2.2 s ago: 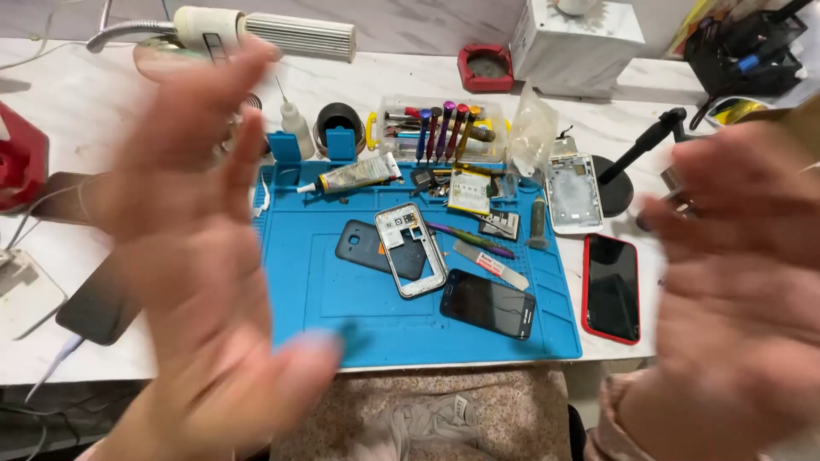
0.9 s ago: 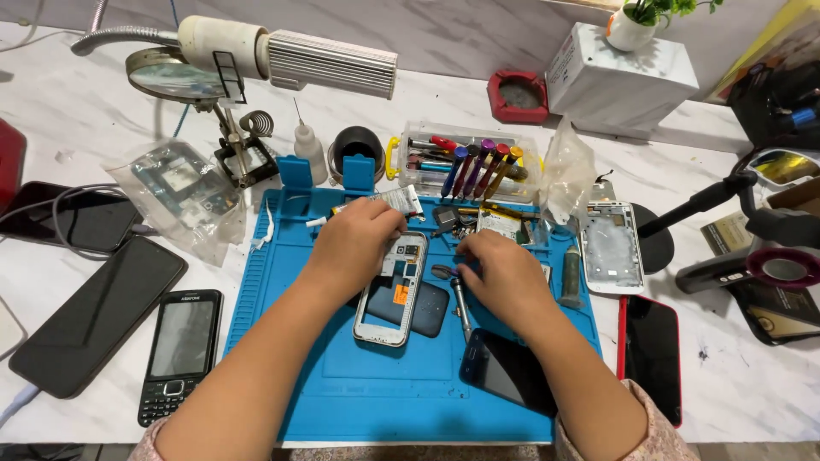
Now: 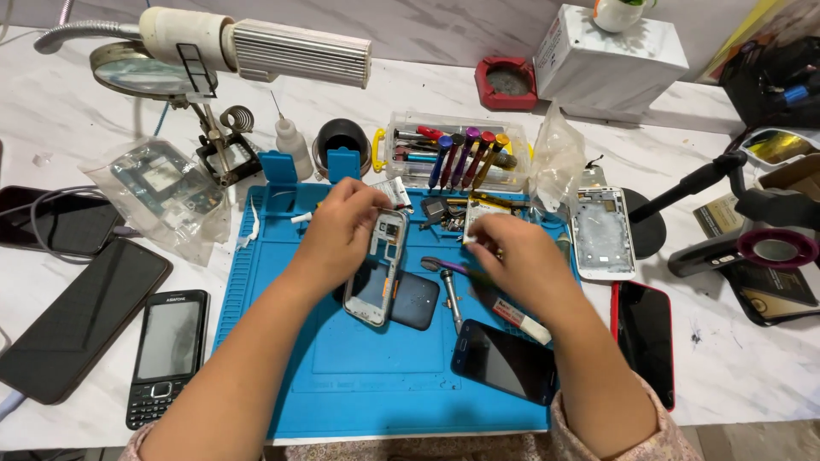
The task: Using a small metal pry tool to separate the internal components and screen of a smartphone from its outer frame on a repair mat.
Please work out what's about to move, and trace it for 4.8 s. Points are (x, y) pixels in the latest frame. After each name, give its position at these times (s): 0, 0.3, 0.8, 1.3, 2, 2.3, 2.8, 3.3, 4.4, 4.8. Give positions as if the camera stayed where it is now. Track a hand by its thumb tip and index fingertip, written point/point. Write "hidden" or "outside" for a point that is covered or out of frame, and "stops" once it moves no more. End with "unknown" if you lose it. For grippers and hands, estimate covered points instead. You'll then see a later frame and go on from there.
white phone mid-frame with blue rim: (377, 266) (377, 268) (396, 276) (391, 278) (391, 281) (397, 278) (399, 275) stops
left hand: (371, 209)/(386, 209) (409, 241)/(378, 214) (413, 236)/(383, 224) (407, 239)/(369, 233) (402, 237)/(370, 229) (402, 232)/(368, 228) (396, 232)/(366, 228) stops
right hand: (473, 249)/(471, 236) (521, 294)/(517, 285) (501, 293)/(496, 282) (628, 338)/(680, 332) (638, 394)/(683, 325) (679, 336)/(700, 321) (670, 379)/(641, 348) (686, 379)/(648, 357) (698, 380)/(671, 341) (738, 379)/(673, 358)

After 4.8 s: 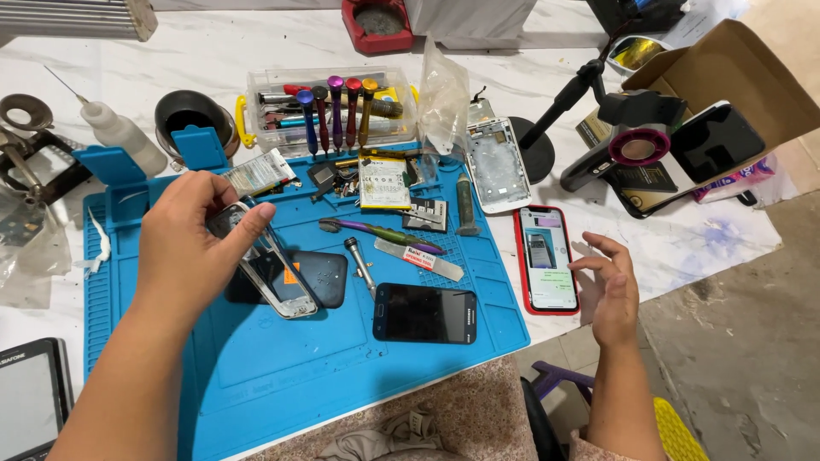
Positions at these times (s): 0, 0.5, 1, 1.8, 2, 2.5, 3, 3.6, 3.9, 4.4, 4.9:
right hand: (621, 275)/(571, 269) (599, 270)/(568, 243) (606, 275)/(566, 251) (587, 273)/(574, 254) (574, 283)/(560, 277) (573, 306)/(552, 303) (605, 290)/(575, 281) (599, 283)/(571, 277) (604, 277)/(575, 268) (604, 262)/(578, 248) (551, 227)/(531, 215)

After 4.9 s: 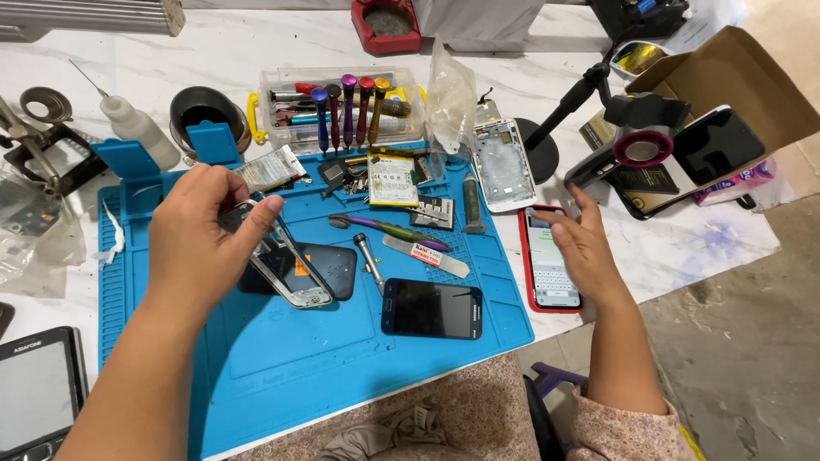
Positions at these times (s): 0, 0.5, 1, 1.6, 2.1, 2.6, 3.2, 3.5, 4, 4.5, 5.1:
white phone mid-frame with blue rim: (283, 254) (283, 253) (283, 254) (281, 257) (298, 270) (301, 274) (304, 280) (303, 278) (314, 274) (309, 272) (308, 279)
flat metal pry tool with red label: (425, 255) (425, 255) (425, 255) (425, 255) (419, 254) (441, 259) (396, 294) (384, 317) (398, 328) (385, 309) (400, 296)
left hand: (272, 198)/(240, 211) (272, 197)/(239, 213) (273, 198)/(239, 213) (277, 203)/(244, 212) (304, 227)/(265, 219) (297, 234)/(283, 240) (300, 244)/(298, 246) (315, 248)/(292, 248) (321, 245)/(298, 248) (310, 232)/(291, 247) (306, 241)/(290, 250)
right hand: (556, 226)/(536, 214) (573, 241)/(568, 222) (571, 299)/(588, 241) (584, 237)/(611, 207) (442, 276)/(437, 258) (426, 261)/(437, 263) (344, 283)/(358, 283) (347, 300)/(353, 298) (365, 307)/(366, 308) (352, 288)/(354, 294) (360, 287)/(373, 291)

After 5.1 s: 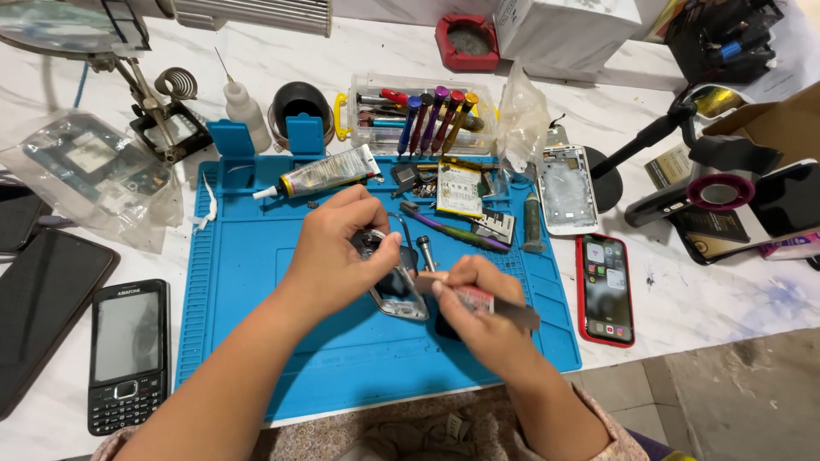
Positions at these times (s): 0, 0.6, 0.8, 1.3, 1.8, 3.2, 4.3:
white phone mid-frame with blue rim: (391, 271) (388, 272) (390, 271) (396, 273) (378, 264) (412, 265) (410, 261)
flat metal pry tool with red label: (478, 300) (477, 344) (467, 351) (476, 336) (478, 343) (537, 329) (489, 402)
left hand: (394, 236)/(379, 242) (388, 231)/(375, 240) (388, 231)/(373, 238) (389, 245)/(368, 252) (370, 215)/(355, 226) (412, 277)/(399, 250) (442, 299)/(400, 279)
right hand: (437, 286)/(448, 292) (438, 326)/(442, 321) (433, 324)/(435, 326) (442, 313)/(442, 315) (448, 314)/(444, 311) (481, 293)/(487, 287) (442, 321)/(452, 312)

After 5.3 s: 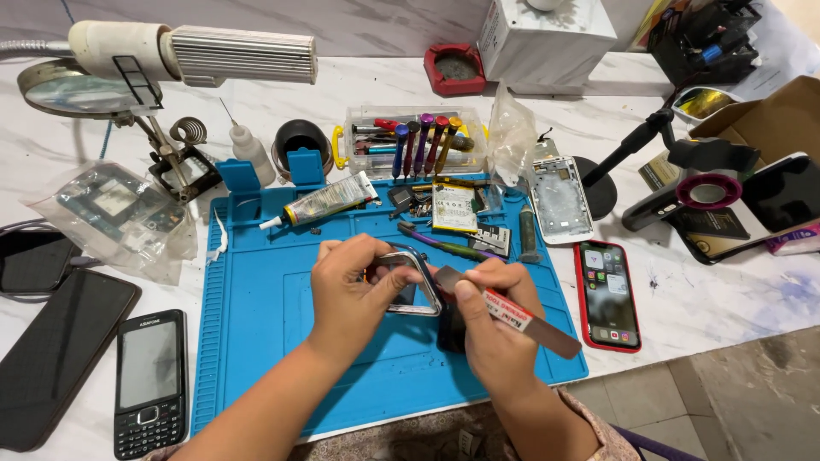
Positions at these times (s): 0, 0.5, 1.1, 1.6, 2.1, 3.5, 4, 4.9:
flat metal pry tool with red label: (509, 312) (474, 373) (454, 379) (493, 331) (511, 296) (500, 287) (507, 322) (511, 332)
left hand: (422, 272)/(405, 279) (420, 280)/(402, 283) (424, 282)/(388, 289) (417, 265)/(386, 273) (428, 267)/(404, 254) (408, 248)/(386, 264) (394, 239)/(386, 270) (399, 259)/(381, 283)
right hand: (468, 285)/(474, 283) (438, 324)/(439, 319) (431, 308)/(441, 308) (442, 284)/(443, 287) (454, 270)/(462, 269) (446, 271)/(454, 265) (457, 294)/(471, 288) (454, 295)/(463, 294)

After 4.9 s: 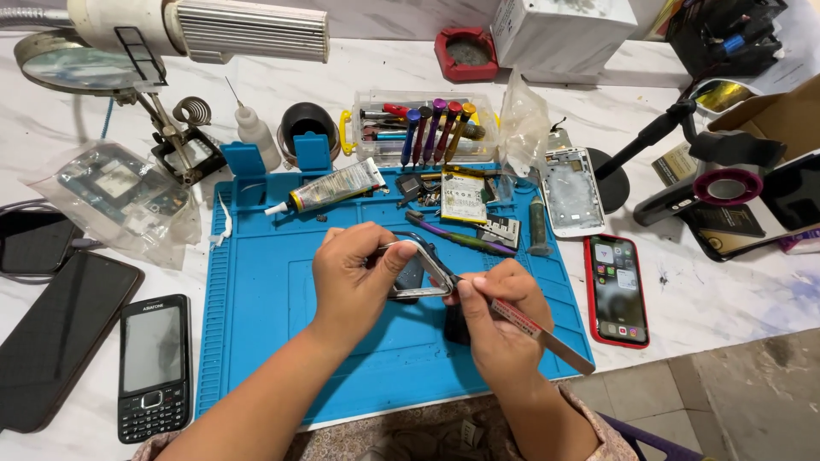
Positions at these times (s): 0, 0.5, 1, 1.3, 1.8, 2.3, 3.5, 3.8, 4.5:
white phone mid-frame with blue rim: (413, 268) (412, 264) (396, 280) (395, 286) (412, 299) (411, 296) (406, 262) (410, 265) (426, 282)
flat metal pry tool with red label: (524, 325) (487, 345) hidden hidden hidden hidden (493, 354) (483, 351) (512, 292)
left hand: (410, 248)/(389, 272) (414, 256)/(399, 269) (348, 271)/(391, 296) (351, 298)/(374, 320) (355, 308)/(373, 336) (353, 309)/(371, 334) (430, 260)/(408, 273) (435, 264)/(409, 280) (467, 289)/(440, 289)
right hand: (465, 286)/(476, 286) (451, 301)/(458, 298) (418, 386)/(420, 376) (374, 390)/(367, 410) (375, 399)/(373, 412) (381, 401)/(393, 407) (452, 292)/(459, 299) (449, 296)/(456, 300) (457, 270)/(473, 271)

